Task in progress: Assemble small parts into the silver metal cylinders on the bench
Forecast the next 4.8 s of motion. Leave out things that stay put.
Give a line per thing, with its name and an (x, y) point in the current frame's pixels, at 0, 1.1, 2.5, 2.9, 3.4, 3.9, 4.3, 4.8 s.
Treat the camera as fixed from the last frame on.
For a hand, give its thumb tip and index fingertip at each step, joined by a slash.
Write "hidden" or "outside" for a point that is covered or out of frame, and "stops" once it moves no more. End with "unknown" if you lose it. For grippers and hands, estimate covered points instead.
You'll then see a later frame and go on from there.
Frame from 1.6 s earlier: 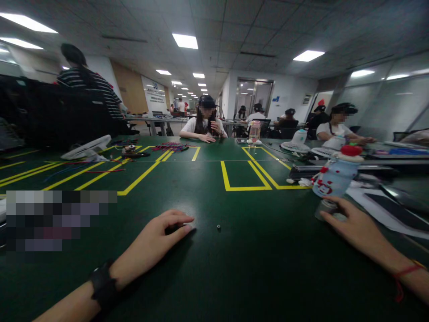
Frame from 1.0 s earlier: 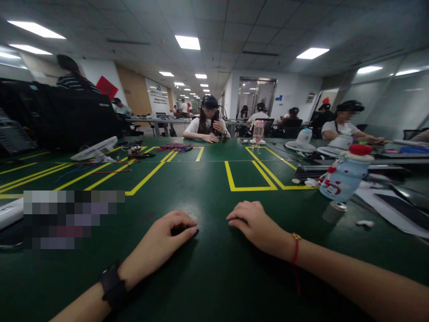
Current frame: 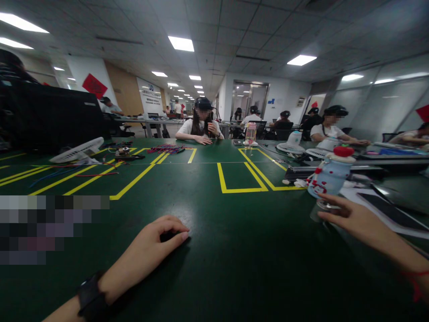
silver metal cylinder: (320, 211) (225, 223) (321, 214) (321, 214) (321, 214) (321, 213) (244, 219) (222, 223)
left hand: (189, 232)/(191, 235) (217, 208)/(220, 209) (184, 226)/(187, 219) (188, 227)/(190, 220) (188, 227)/(190, 222) (188, 226)/(190, 222) (190, 229)/(193, 224) (221, 210)/(223, 211)
right hand: (323, 211)/(321, 194) (225, 233)/(223, 205) (254, 209)/(252, 206) (329, 203)/(331, 203) (326, 202)/(329, 202) (328, 211)/(321, 197) (249, 221)/(241, 200) (222, 236)/(222, 208)

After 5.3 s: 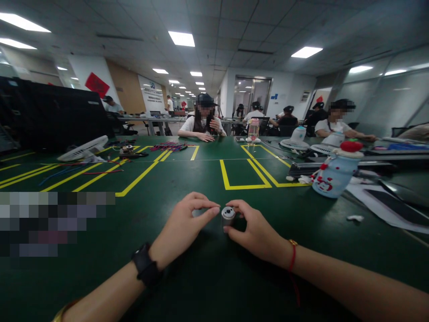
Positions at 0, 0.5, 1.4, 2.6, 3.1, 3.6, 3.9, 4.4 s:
silver metal cylinder: (228, 218) (244, 211) (330, 210) (330, 210) (230, 215) (227, 214) (228, 214) (323, 206)
small dark metal part: hidden (219, 226) (219, 227) hidden (231, 205) (227, 201) (221, 221) (221, 225)
left hand: (220, 208)/(222, 209) (217, 225)/(219, 217) (188, 219)/(190, 204) (184, 211)/(186, 199) (192, 217)/(194, 206) (224, 199)/(227, 201) (219, 223)/(223, 222) (184, 220)/(190, 214)
right hand: (229, 229)/(226, 206) (246, 219)/(240, 197) (220, 235)/(216, 222) (337, 205)/(333, 194) (234, 220)/(226, 199) (227, 225)/(223, 203) (228, 225)/(224, 204) (320, 210)/(321, 194)

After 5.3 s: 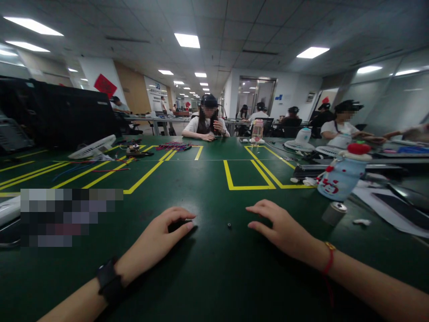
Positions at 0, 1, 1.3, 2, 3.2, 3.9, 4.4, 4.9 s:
silver metal cylinder: (334, 213) (334, 213) (334, 213) (228, 216) (284, 203) (337, 212) stops
small dark metal part: (229, 225) hidden hidden (228, 209) (224, 226) (224, 226) hidden hidden
right hand: (254, 223)/(247, 210) (335, 202)/(338, 204) (337, 213)/(336, 197) (228, 232)/(229, 196) (282, 206)/(282, 189) (230, 232)/(226, 221) (334, 194)/(341, 195) (349, 200)/(352, 202)

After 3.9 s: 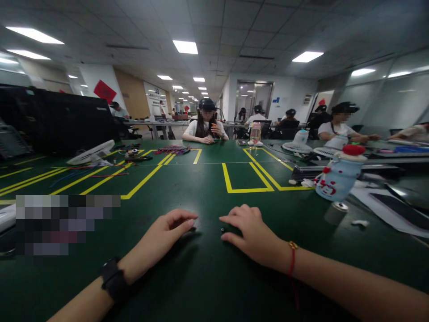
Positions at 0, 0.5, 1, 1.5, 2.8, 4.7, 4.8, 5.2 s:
silver metal cylinder: (336, 213) (336, 213) (336, 213) (335, 214) (236, 217) (319, 212) (319, 212) (310, 208)
left hand: (196, 219)/(200, 218) (195, 216)/(199, 218) (195, 216)/(199, 218) (194, 216)/(199, 219) (225, 229)/(227, 225) (196, 220)/(200, 207) stops
right hand: (228, 236)/(224, 225) (331, 195)/(338, 196) (346, 200)/(350, 202) (339, 210)/(339, 198) (240, 223)/(238, 208) unknown

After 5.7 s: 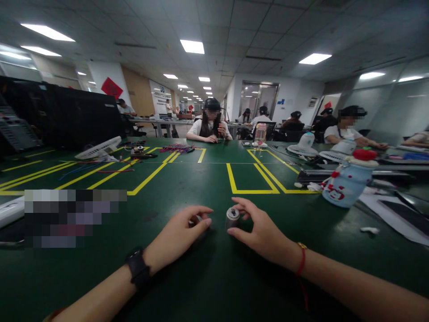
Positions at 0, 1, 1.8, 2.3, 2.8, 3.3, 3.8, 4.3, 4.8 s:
silver metal cylinder: (233, 219) (294, 208) (335, 216) (335, 216) (335, 216) (335, 216) (335, 216) (320, 210) (233, 218)
small dark metal part: (233, 210) (227, 228) (227, 228) hidden hidden hidden hidden hidden (234, 211)
left hand: (213, 218)/(215, 211) (210, 222)/(214, 215) (204, 225)/(208, 220) (204, 226)/(207, 221) (205, 226)/(207, 221) (205, 227)/(208, 222) (204, 226)/(208, 222) (206, 226)/(208, 223) (220, 216)/(221, 212)
right hand: (232, 230)/(230, 201) (292, 214)/(293, 196) (283, 225)/(278, 208) (302, 199)/(303, 198) (338, 205)/(339, 205) (342, 204)/(343, 204) (340, 206)/(341, 207) (324, 213)/(323, 197) (236, 230)/(232, 201)

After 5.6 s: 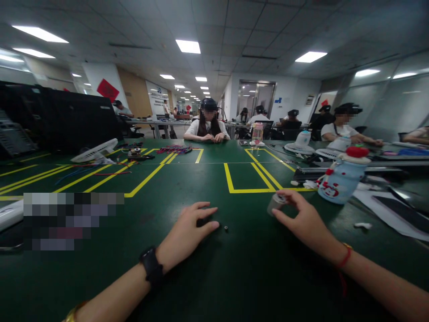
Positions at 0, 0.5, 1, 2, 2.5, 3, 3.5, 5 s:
silver metal cylinder: (276, 205) hidden hidden (327, 213) (229, 222) (233, 221) (286, 209) (321, 215)
left hand: (217, 222)/(219, 210) (197, 223)/(201, 215) (194, 221)/(197, 215) (195, 221)/(198, 217) (196, 221)/(199, 218) (225, 208)/(228, 209) (206, 220)/(210, 213) (199, 226)/(203, 223)
right hand: (277, 211)/(278, 194) (282, 219)/(282, 200) (305, 199)/(306, 197) (332, 210)/(330, 197) (232, 226)/(222, 202) (235, 231)/(229, 210) (286, 214)/(286, 196) (328, 205)/(324, 203)

